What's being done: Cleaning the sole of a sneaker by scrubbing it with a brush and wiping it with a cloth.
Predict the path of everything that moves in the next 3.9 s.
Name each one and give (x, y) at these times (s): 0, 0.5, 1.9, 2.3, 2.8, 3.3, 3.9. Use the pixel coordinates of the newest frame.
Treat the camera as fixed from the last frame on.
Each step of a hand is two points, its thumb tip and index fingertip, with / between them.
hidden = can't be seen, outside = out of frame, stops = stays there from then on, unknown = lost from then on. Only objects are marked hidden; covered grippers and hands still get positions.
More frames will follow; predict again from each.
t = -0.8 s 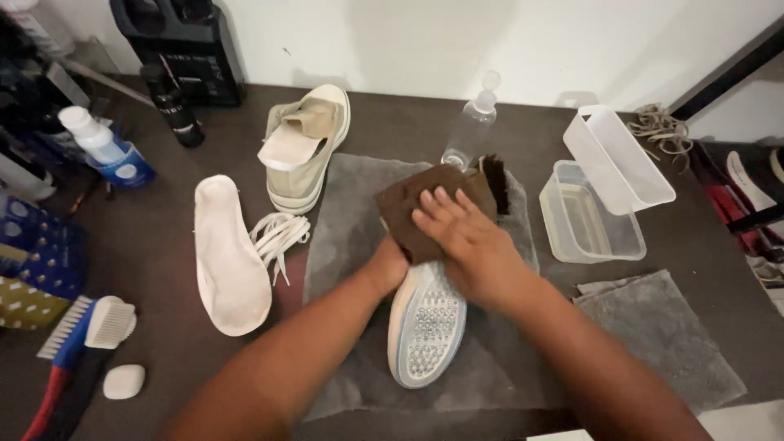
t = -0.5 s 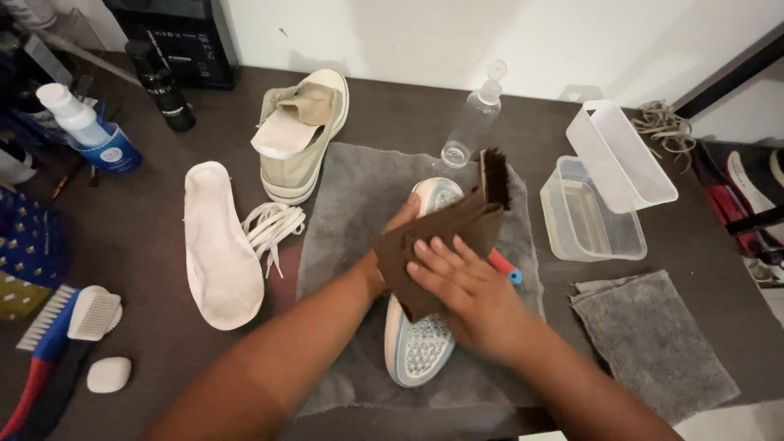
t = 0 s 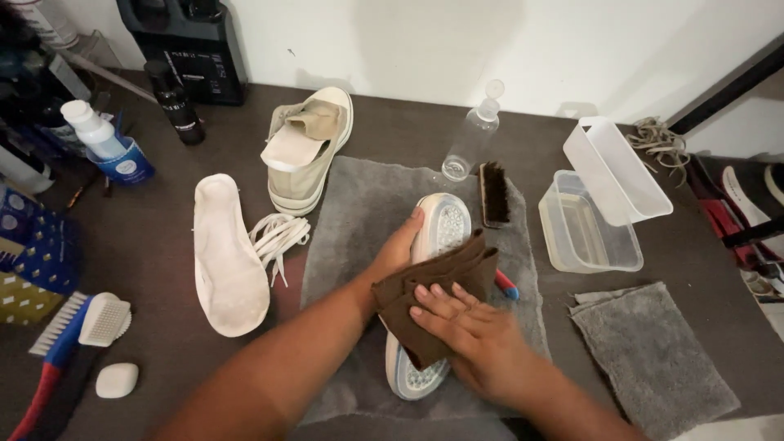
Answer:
brown cloth: (431, 294) (440, 362) (480, 249) (489, 290) (511, 229) (447, 249) (445, 332)
left hand: (419, 206)/(459, 225) (418, 208)/(450, 224) (436, 199)/(453, 211) (429, 201)/(458, 215) (425, 205)/(449, 213) (420, 202)/(448, 222) (416, 202)/(451, 228)
right hand: (450, 335)/(418, 315) (466, 404)/(425, 378) (526, 257)/(534, 232) (543, 302)/(530, 271) (506, 299)/(515, 254) (430, 289)/(444, 205) (450, 365)/(420, 317)

